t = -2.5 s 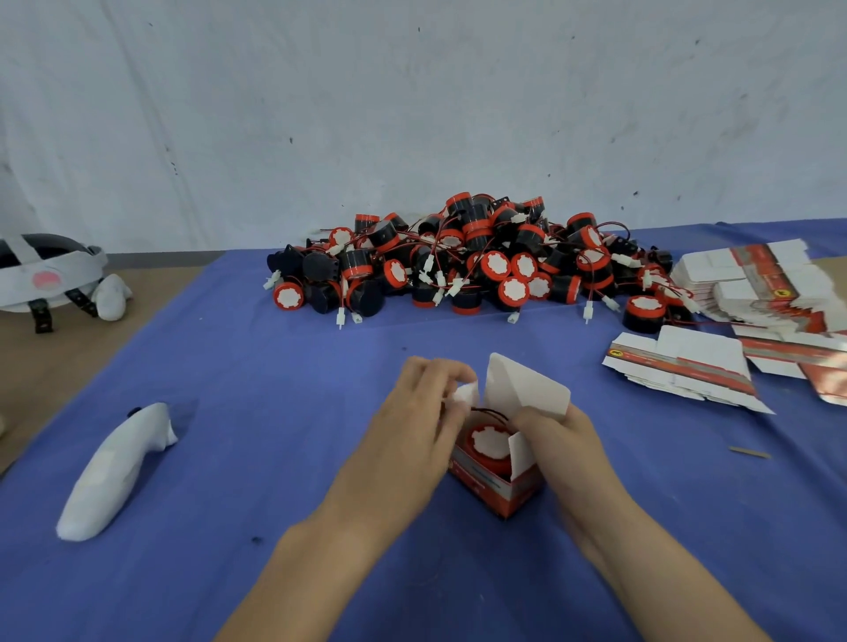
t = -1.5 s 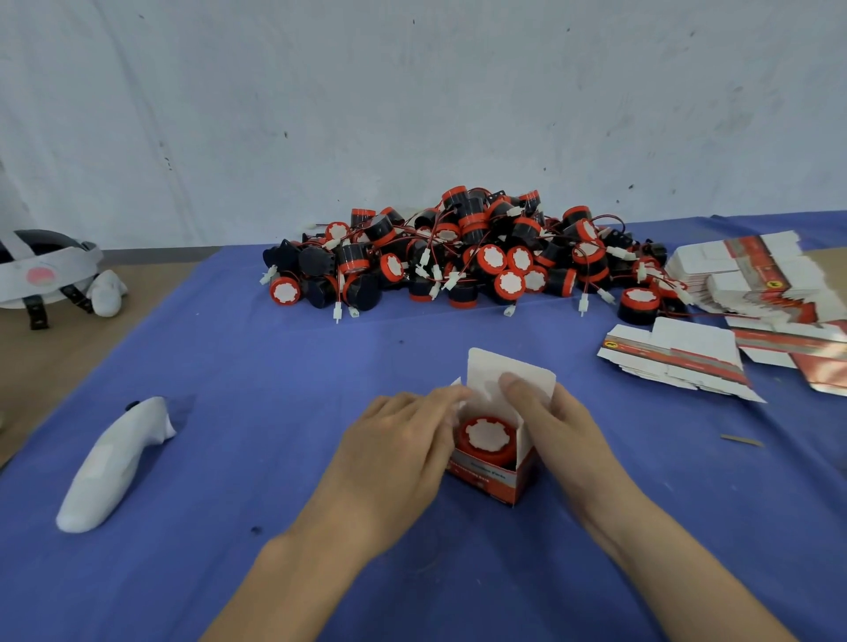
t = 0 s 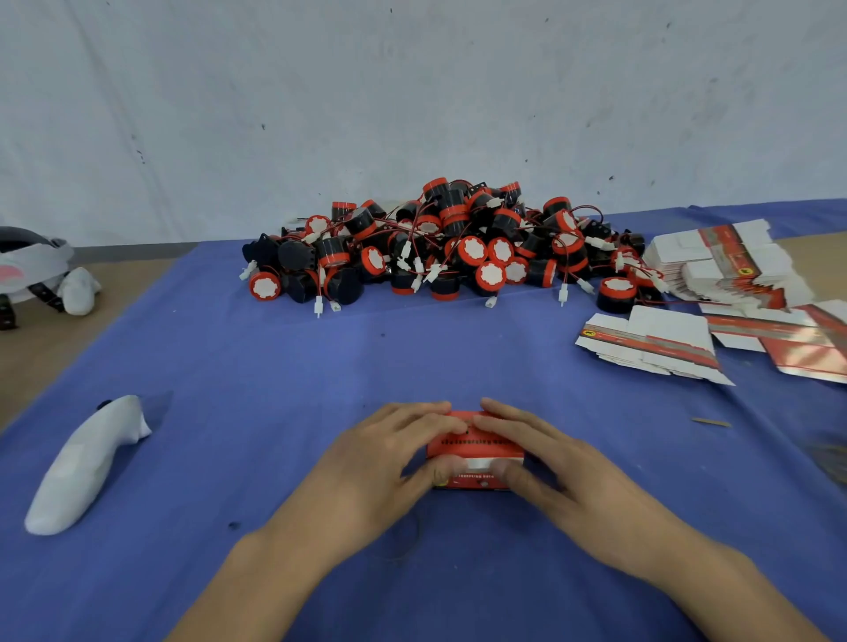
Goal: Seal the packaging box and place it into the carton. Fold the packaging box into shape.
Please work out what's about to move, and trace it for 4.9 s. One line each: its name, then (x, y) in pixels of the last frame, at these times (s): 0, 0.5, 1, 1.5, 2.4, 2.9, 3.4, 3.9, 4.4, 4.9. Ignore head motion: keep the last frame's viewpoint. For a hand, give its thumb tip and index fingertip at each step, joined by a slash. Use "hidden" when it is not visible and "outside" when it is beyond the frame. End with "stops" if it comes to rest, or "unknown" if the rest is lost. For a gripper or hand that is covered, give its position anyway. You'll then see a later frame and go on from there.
red and white packaging box: (475, 451) (477, 454) (479, 452) (482, 452) (494, 453) (494, 419) (589, 410) hidden hidden hidden
left hand: (465, 460)/(471, 424) (459, 455)/(456, 449) (458, 472)/(475, 441) (459, 472)/(476, 451) (485, 468)/(486, 460) (464, 381)/(483, 393) (552, 368)/(575, 389) unknown
right hand: (496, 464)/(467, 414) (510, 467)/(474, 434) (515, 469)/(483, 443) (514, 471)/(488, 452) (503, 481)/(499, 468) (529, 395)/(506, 394) (605, 367)/(601, 392) outside outside/(837, 463) (627, 365)/(633, 331)

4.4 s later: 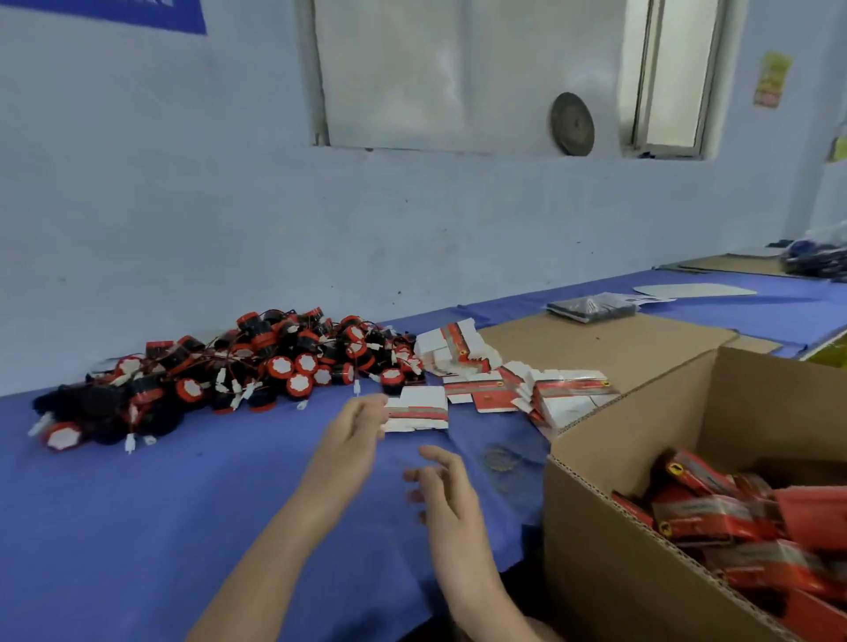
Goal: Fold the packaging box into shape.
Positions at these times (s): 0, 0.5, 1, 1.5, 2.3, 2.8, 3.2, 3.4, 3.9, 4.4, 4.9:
red and white packaging box: (417, 409) (417, 409) (408, 408) (406, 406) (386, 371) (320, 409) (254, 450) (255, 457) (258, 464) (288, 443) (286, 448)
left hand: (377, 398)/(395, 398) (269, 489)/(275, 484) (278, 430)/(268, 417) (295, 369)/(278, 353) (373, 374)/(386, 359) (339, 406)/(330, 386) (240, 404)/(240, 401) (245, 412)/(231, 389) (251, 433)/(258, 431) (243, 401)/(280, 389) (299, 441)/(298, 412)
right hand: (422, 465)/(411, 453) (377, 430)/(381, 406) (381, 427)/(385, 417) (382, 423)/(383, 419) (382, 370)/(401, 348) (324, 387)/(316, 369) (260, 413)/(259, 388) (255, 417)/(245, 411) (250, 431)/(249, 408) (289, 423)/(279, 416) (266, 436)/(275, 397)

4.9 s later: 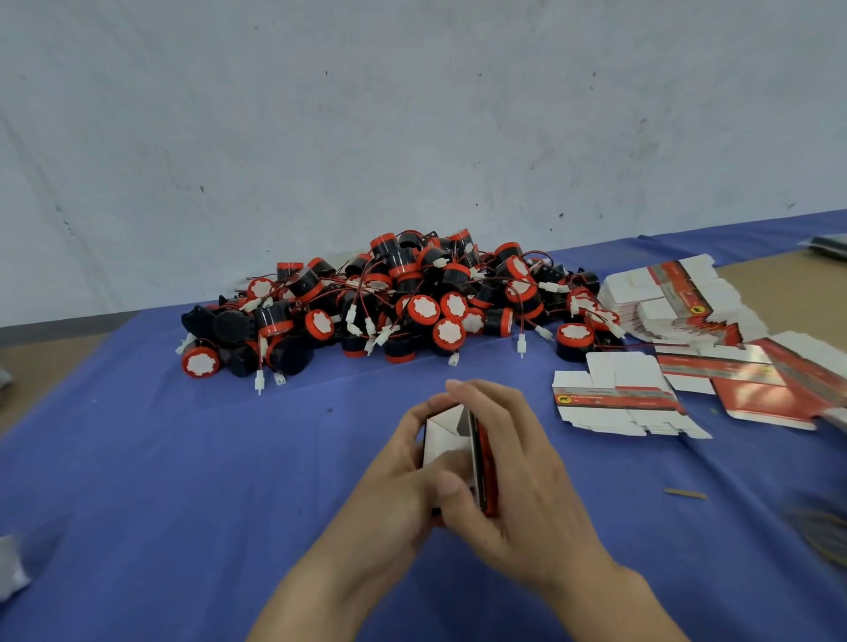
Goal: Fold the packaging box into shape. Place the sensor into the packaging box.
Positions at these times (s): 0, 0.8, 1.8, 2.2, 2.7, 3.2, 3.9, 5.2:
red and white packaging box: (458, 458) (418, 409) (448, 465) stops
red and black round sensor: (423, 310) (423, 310) (422, 309) (419, 306) (411, 219) (491, 373) (447, 416) (408, 400)
left hand: (483, 458)/(474, 399) (441, 422)/(434, 429) (430, 303)/(412, 320) (428, 307)/(411, 317) (429, 206)/(388, 209) (426, 351)/(441, 324) (391, 339)/(399, 341) (373, 384)/(381, 373)
right hand: (440, 457)/(448, 378) (494, 426)/(460, 378) (566, 382)/(560, 355) (569, 379)/(562, 353) (552, 352)/(540, 328) (472, 371)/(476, 328) (414, 441)/(406, 344) (529, 395)/(555, 326)

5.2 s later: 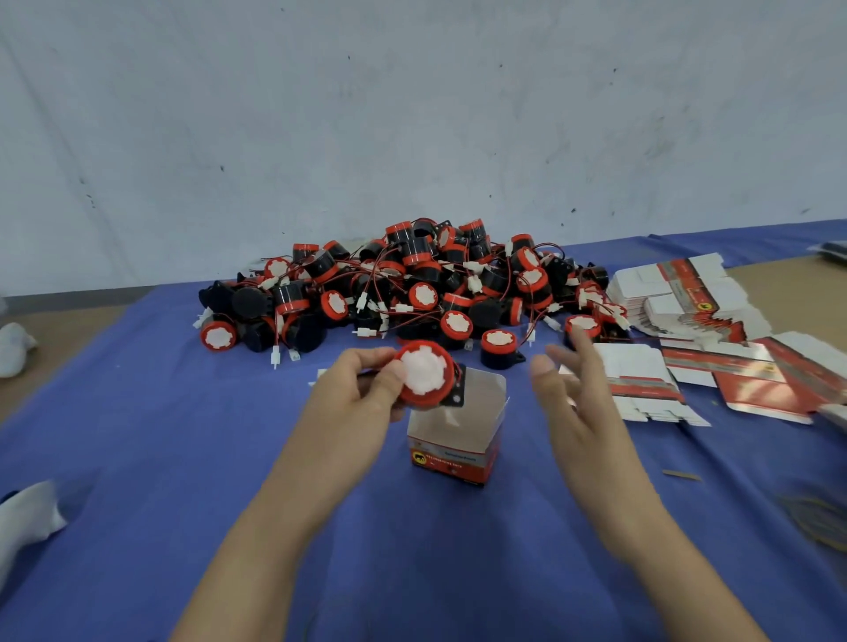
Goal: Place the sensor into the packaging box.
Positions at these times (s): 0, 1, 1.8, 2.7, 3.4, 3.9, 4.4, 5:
red and white packaging box: (457, 437) (450, 432) (454, 454) (467, 458) (462, 458) (469, 456) (447, 472) (451, 491)
red and black round sensor: (425, 373) (446, 428) (452, 448) (465, 452) (461, 453) (466, 451) (448, 467) (450, 490)
left hand: (394, 355)/(402, 346) (411, 424)/(423, 396) (429, 389)/(434, 371) (443, 449)/(432, 458) (400, 410)/(419, 402) (420, 416)/(435, 406) (429, 413)/(453, 413) (429, 424)/(464, 432)
right hand: (543, 367)/(569, 309) (443, 426)/(478, 369) (479, 426)/(465, 407) (493, 430)/(468, 413) (474, 392)/(462, 387) (502, 421)/(488, 397) (489, 425)/(452, 429) (462, 451)/(443, 442)

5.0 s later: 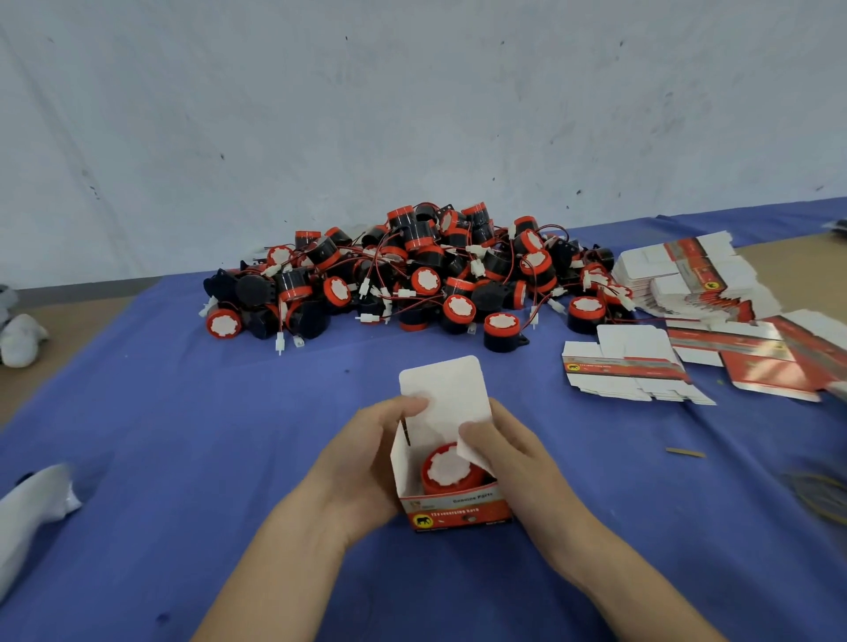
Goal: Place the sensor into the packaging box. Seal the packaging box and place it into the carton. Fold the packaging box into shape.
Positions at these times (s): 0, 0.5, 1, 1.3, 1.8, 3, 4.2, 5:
red and white packaging box: (453, 470) (448, 490) (446, 509) (446, 509) (440, 512) (439, 512) outside hidden
red and black round sensor: (451, 469) (448, 504) (445, 516) hidden hidden hidden hidden hidden
left hand: (430, 404)/(465, 412) (457, 437)/(457, 434) (390, 469)/(446, 461) (424, 522)/(445, 473) (426, 514)/(435, 481) (421, 495)/(433, 483) outside (457, 441)/(461, 420)
right hand: (463, 430)/(444, 422) (457, 443)/(440, 428) (472, 459)/(457, 461) (485, 500)/(453, 478) (472, 511)/(446, 481) (470, 512)/(435, 484) outside (615, 404)/(615, 370)

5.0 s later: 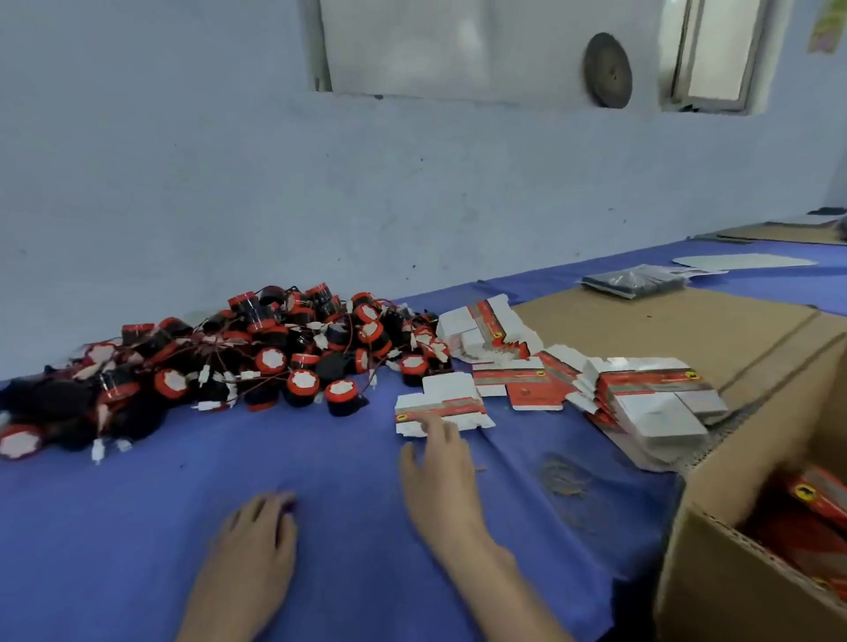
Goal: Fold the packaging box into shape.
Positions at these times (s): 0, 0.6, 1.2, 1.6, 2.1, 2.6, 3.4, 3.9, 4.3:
red and white packaging box: (442, 406) (431, 412) (293, 453) (270, 510) (216, 519) (230, 520) (278, 489) (288, 498) (278, 499)
left hand: (288, 507)/(294, 487) (288, 504)/(300, 492) (280, 455)/(290, 443) (288, 478)/(289, 453) (123, 475)/(200, 415) (149, 472)/(195, 411) (173, 444)/(254, 413) (285, 492)/(282, 451) (270, 478)/(292, 447)
right hand: (409, 441)/(408, 414) (408, 435)/(409, 432) (345, 406)/(357, 367) (248, 459)/(296, 400) (209, 502)/(210, 440) (234, 487)/(232, 491) (267, 486)/(266, 444) (232, 549)/(267, 421) (221, 549)/(258, 420)

